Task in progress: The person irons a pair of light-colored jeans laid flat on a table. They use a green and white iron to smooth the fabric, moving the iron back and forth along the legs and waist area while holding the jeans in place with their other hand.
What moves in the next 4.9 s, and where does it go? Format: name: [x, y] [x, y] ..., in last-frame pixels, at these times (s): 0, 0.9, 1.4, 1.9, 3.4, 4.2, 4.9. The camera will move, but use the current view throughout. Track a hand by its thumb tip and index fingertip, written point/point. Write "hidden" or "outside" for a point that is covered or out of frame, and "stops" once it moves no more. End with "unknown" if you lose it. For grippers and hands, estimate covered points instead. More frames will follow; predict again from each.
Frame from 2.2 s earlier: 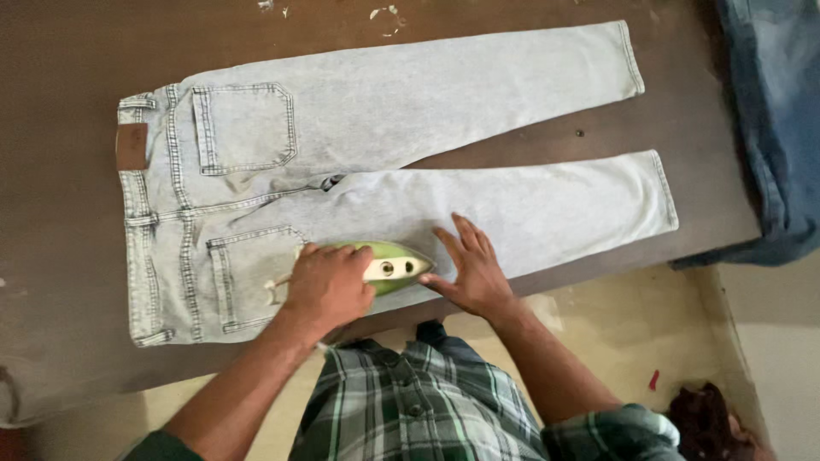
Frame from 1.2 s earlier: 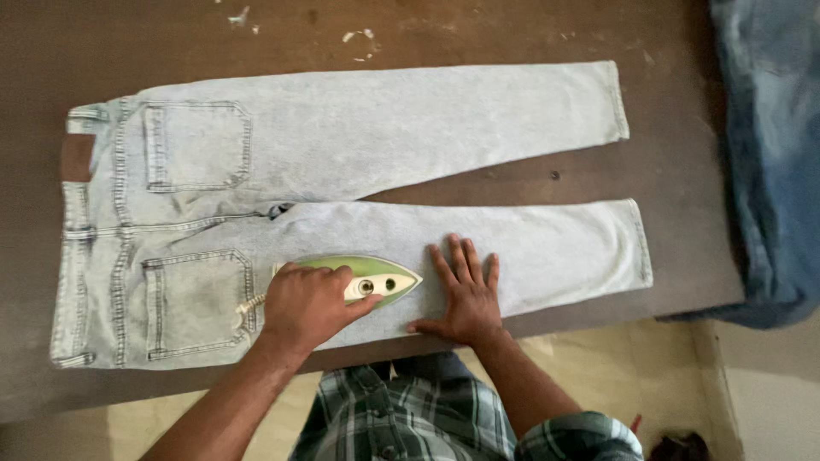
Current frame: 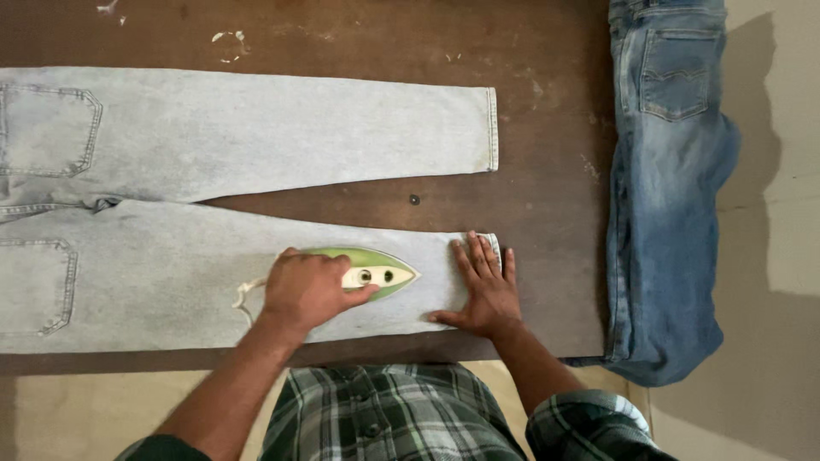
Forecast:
green and white iron: [346, 275] [385, 275] [346, 266] [348, 285] [369, 291] [210, 283] [153, 295]
left hand: [375, 292]/[338, 279] [419, 295]/[379, 275] [347, 255]/[333, 259] [340, 284]/[369, 277] [307, 336]/[246, 269] [133, 321]/[73, 262] [86, 334]/[33, 258]
right hand: [429, 319]/[458, 240] [435, 323]/[475, 239] [378, 274]/[374, 265] [338, 285]/[345, 277] [341, 316]/[357, 285] [169, 309]/[192, 273] [117, 323]/[143, 281]

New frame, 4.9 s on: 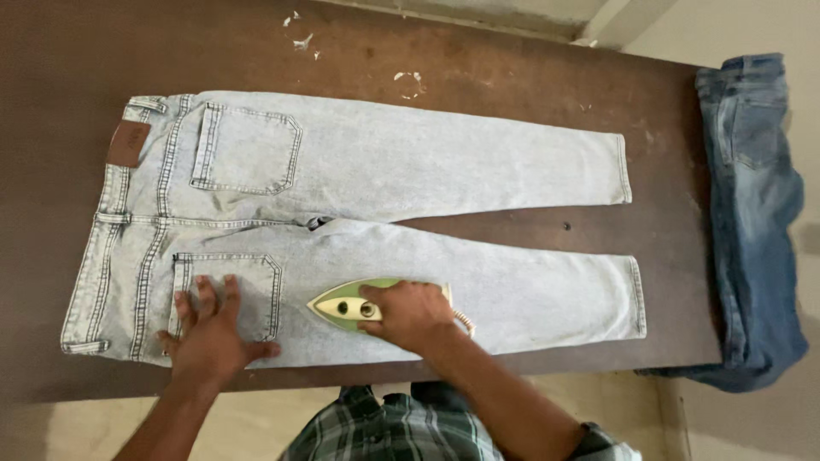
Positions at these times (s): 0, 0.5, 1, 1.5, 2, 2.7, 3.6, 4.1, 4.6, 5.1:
green and white iron: [381, 305] [469, 305] [451, 297] [552, 292] [503, 275] [531, 284] [483, 288] [475, 297] [404, 284] [399, 291]
left hand: [281, 349]/[229, 275] [289, 347]/[234, 276] [326, 329]/[305, 262] [409, 344]/[367, 267] [411, 344]/[364, 266] [412, 341]/[362, 267] [417, 344]/[370, 265] [368, 339]/[317, 276] [324, 336]/[266, 267] [328, 336]/[266, 272]
right hand: [359, 331]/[363, 292] [458, 323]/[455, 287] [434, 321]/[437, 293] [539, 310]/[548, 288] [483, 290]/[494, 273] [516, 298]/[526, 285] [464, 305]/[474, 288] [458, 314]/[472, 297] [387, 302]/[400, 285] [378, 311]/[399, 297]

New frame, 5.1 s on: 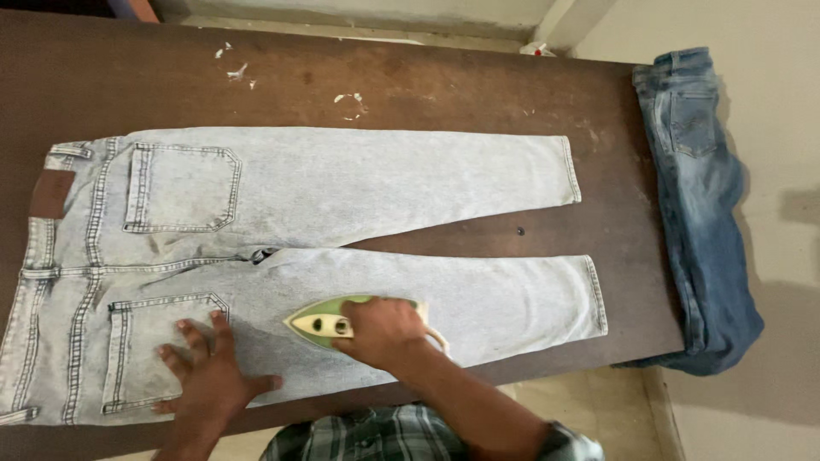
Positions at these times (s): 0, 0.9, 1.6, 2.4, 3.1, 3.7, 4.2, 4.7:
green and white iron: [356, 324] [455, 308] [564, 311] [555, 291] [509, 299] [529, 298] [544, 298] [495, 309]
left hand: [287, 377]/[215, 315] [290, 386]/[223, 327] [413, 354]/[324, 314] [423, 347]/[332, 304] [425, 343]/[334, 299] [424, 344]/[335, 298] [424, 347]/[334, 303] [424, 350]/[333, 307]
right hand: [333, 348]/[357, 330] [440, 324]/[449, 304] [556, 328]/[555, 307] [547, 306]/[546, 287] [500, 321]/[501, 302] [519, 315]/[517, 293] [537, 313]/[537, 293] [489, 328]/[492, 307]

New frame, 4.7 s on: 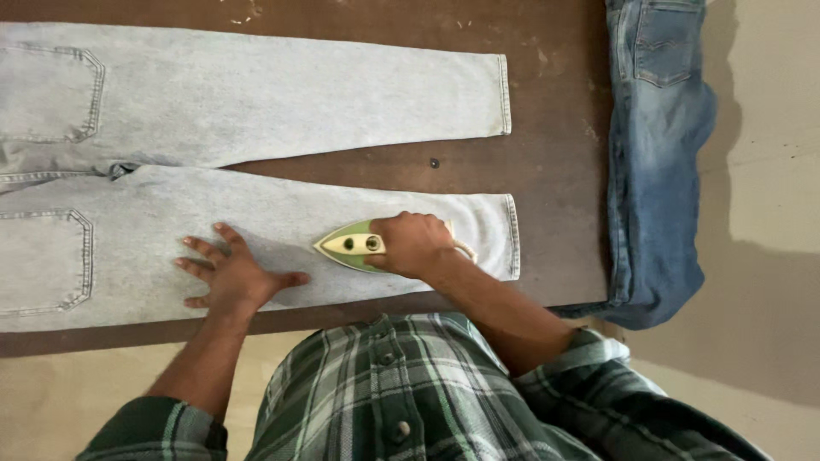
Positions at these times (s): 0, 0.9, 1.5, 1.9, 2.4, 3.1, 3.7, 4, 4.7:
green and white iron: [382, 245] [391, 244] [450, 249] [424, 240] [477, 239] [417, 252] [393, 256] [419, 249] [340, 250]
left hand: [310, 279]/[215, 225] [310, 280]/[217, 223] [309, 282]/[218, 227] [311, 284]/[216, 233] [314, 284]/[257, 218] [332, 307]/[292, 222] [331, 301]/[293, 219] [332, 300]/[292, 219] [283, 297]/[245, 224]
right hand: [368, 264]/[381, 243] [377, 261]/[390, 242] [434, 265]/[446, 243] [409, 257]/[418, 236] [464, 259]/[467, 234] [404, 272]/[412, 251] [380, 275]/[395, 256] [405, 270]/[419, 253] [329, 269]/[341, 247]

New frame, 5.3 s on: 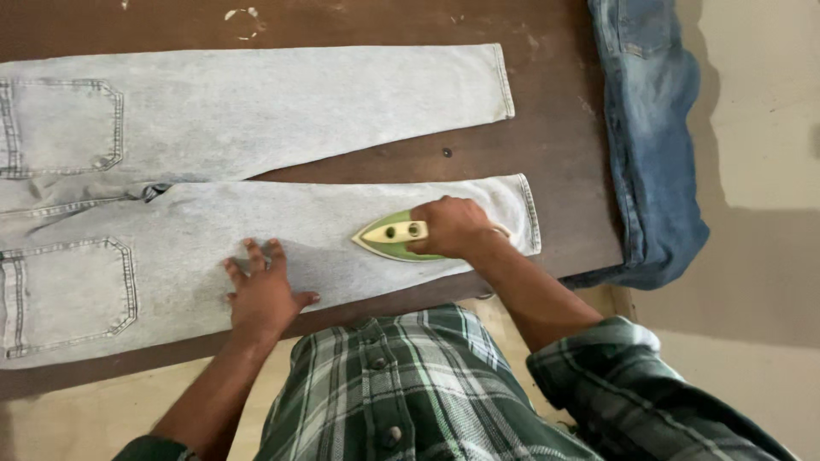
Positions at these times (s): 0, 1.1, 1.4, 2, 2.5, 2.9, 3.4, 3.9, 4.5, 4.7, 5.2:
green and white iron: [419, 233] [476, 237] [493, 238] [488, 224] [435, 227] [315, 243] [261, 250] [360, 244] [478, 238] [512, 232] [472, 232]
left hand: [320, 299]/[274, 240] [315, 311]/[271, 258] [306, 306]/[267, 255] [298, 299]/[270, 257] [324, 305]/[286, 247] [237, 317]/[203, 253] [196, 331]/[151, 262] [217, 321]/[169, 252] [403, 304]/[344, 238] [406, 301]/[346, 235] [405, 299]/[349, 227]
right hand: [408, 253]/[415, 231] [471, 255]/[473, 233] [489, 258]/[487, 239] [477, 244]/[480, 223] [428, 248]/[432, 227] [297, 264]/[309, 242] [241, 271]/[259, 249] [347, 261]/[359, 243] [471, 257]/[471, 239] [507, 250]/[507, 233] [463, 252]/[466, 233]

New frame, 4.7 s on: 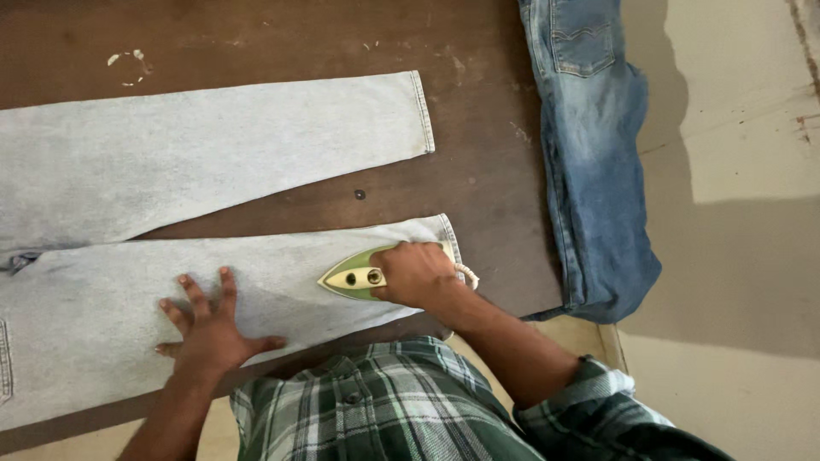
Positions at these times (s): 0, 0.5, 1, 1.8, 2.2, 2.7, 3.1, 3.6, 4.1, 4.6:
green and white iron: [384, 274] [341, 274] [314, 274] [264, 275] [345, 274] [350, 281] [270, 281] [121, 293] [51, 303] [87, 347]
left hand: [286, 341]/[224, 271] [281, 341]/[222, 265] [216, 346]/[174, 272] [201, 353]/[154, 275] [204, 354]/[142, 276] [194, 363]/[145, 287] [202, 359]/[152, 296] [80, 378]/outside [68, 381]/outside [71, 392]/outside
right hand: [374, 295]/[382, 274] [326, 298]/[338, 275] [307, 299]/[315, 278] [240, 297]/[254, 276] [331, 299]/[339, 276] [333, 306]/[348, 282] [242, 307]/[262, 285] [81, 328]/[112, 301] outside/[45, 309] [36, 358]/[92, 350]

